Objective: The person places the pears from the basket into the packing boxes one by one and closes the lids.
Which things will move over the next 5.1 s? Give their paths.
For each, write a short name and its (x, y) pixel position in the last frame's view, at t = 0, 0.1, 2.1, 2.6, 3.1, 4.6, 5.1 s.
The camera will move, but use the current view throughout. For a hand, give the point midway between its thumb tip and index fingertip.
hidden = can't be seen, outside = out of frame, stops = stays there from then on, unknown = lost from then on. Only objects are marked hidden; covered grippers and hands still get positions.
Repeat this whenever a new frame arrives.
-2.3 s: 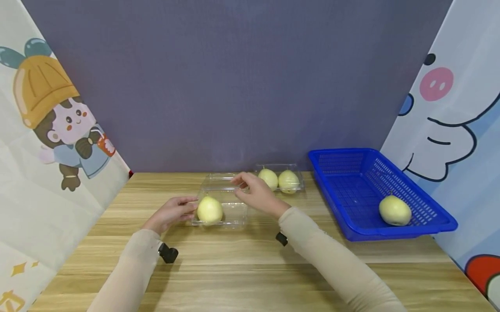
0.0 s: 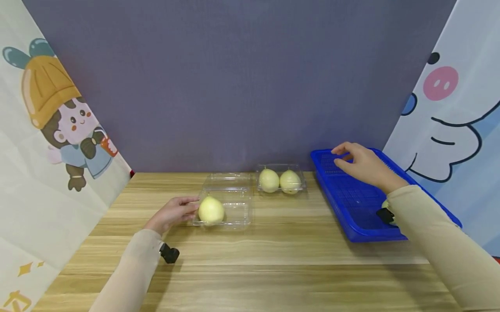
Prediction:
pale yellow pear: (388, 210) (388, 210) (388, 210) (398, 202) (396, 202) hidden hidden

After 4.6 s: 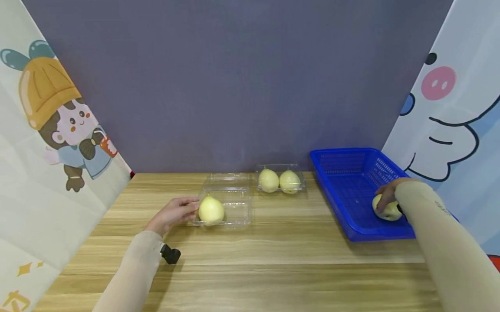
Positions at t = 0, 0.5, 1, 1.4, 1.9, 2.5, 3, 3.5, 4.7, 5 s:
pale yellow pear: hidden hidden (387, 209) (386, 205) (378, 198) (371, 192) (364, 185) (355, 180) (322, 174) (315, 175)

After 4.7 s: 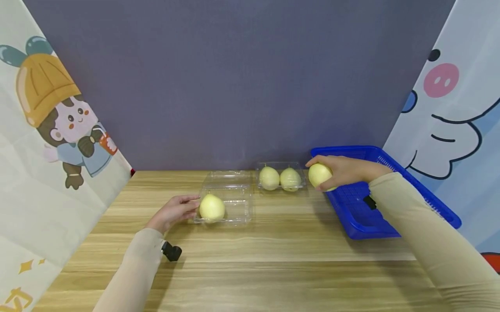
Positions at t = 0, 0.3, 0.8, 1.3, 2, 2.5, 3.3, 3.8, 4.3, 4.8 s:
pale yellow pear: (321, 176) (313, 177) (301, 181) (289, 184) (265, 187) (254, 191) (239, 196) (235, 199) (233, 203) (233, 204)
right hand: (315, 180) (308, 181) (294, 185) (283, 188) (259, 192) (247, 194) (233, 196) (229, 202) (227, 205) (227, 206)

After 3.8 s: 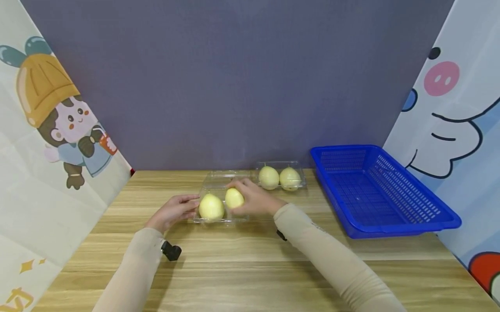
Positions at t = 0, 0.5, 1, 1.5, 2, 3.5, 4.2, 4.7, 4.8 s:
right hand: (229, 201) (227, 205) (227, 205) (226, 207) (226, 208) (250, 194) (251, 202) stops

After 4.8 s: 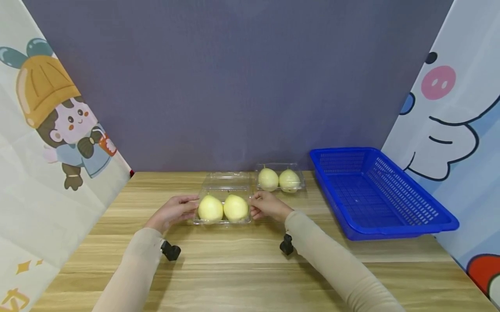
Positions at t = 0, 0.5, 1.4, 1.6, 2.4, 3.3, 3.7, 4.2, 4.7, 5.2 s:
left hand: (199, 203) (200, 197) (202, 192) (203, 192) (202, 191) (203, 190) (203, 190) (202, 188) stops

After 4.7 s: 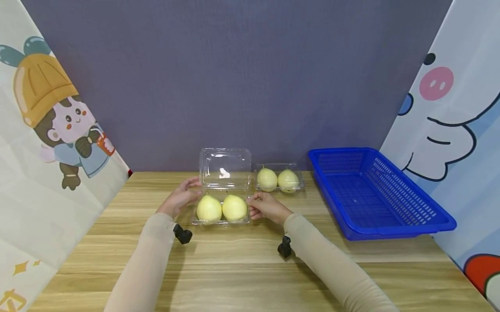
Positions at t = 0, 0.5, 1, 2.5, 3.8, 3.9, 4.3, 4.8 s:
clear plastic clamshell box: (223, 192) (222, 193) (222, 193) (222, 196) (221, 201) stops
left hand: (200, 186) (200, 185) (200, 178) (193, 176) (191, 183) (190, 184) (193, 185) (196, 191)

